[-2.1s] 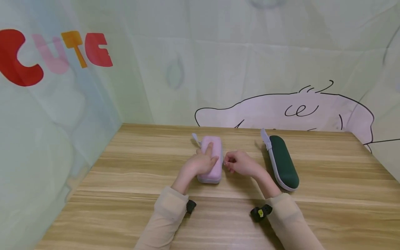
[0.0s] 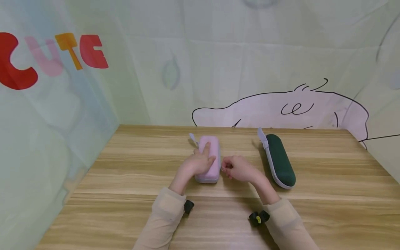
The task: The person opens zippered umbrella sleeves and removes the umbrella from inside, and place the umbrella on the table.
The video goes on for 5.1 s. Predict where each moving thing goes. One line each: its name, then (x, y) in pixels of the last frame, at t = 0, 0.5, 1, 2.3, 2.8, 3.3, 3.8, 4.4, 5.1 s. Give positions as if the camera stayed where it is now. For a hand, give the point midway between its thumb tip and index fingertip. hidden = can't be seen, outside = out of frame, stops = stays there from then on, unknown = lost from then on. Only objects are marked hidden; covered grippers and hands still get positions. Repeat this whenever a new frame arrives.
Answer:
right hand: (217, 170) (217, 173) (217, 174) (217, 178) (216, 180) (216, 182) stops

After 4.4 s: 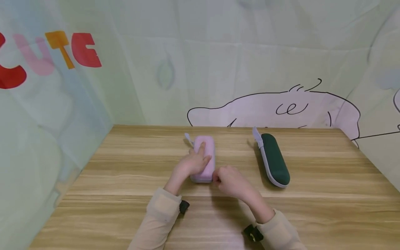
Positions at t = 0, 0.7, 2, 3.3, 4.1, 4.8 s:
left hand: (199, 147) (200, 147) (200, 148) (205, 157) stops
right hand: (211, 183) (214, 183) (217, 183) (219, 182) (219, 182) (222, 180)

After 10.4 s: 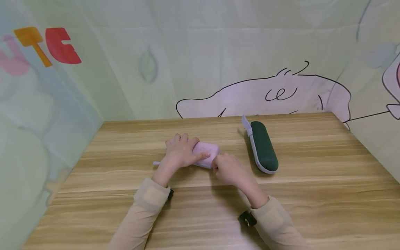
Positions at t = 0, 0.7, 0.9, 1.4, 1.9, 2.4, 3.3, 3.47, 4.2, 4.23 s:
left hand: (196, 147) (196, 147) (196, 147) (197, 146) (197, 145) (197, 145) (193, 147) (191, 148) (188, 149) (188, 149)

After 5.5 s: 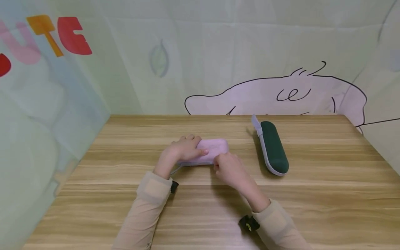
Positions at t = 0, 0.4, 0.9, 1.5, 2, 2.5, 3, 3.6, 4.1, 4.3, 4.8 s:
right hand: (211, 168) (210, 168) (209, 168) (207, 169) (207, 168) (205, 169) (204, 169) stops

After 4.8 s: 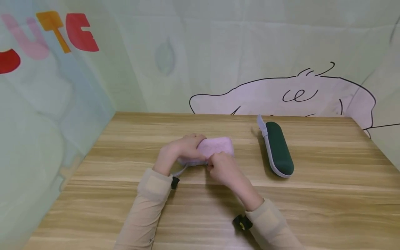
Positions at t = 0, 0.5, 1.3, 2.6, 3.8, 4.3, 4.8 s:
left hand: (199, 148) (197, 151) (198, 151) (199, 147) (199, 144) (199, 142) (197, 134)
right hand: (206, 168) (203, 165) (207, 156) (213, 147) (218, 146) (217, 150) (215, 155)

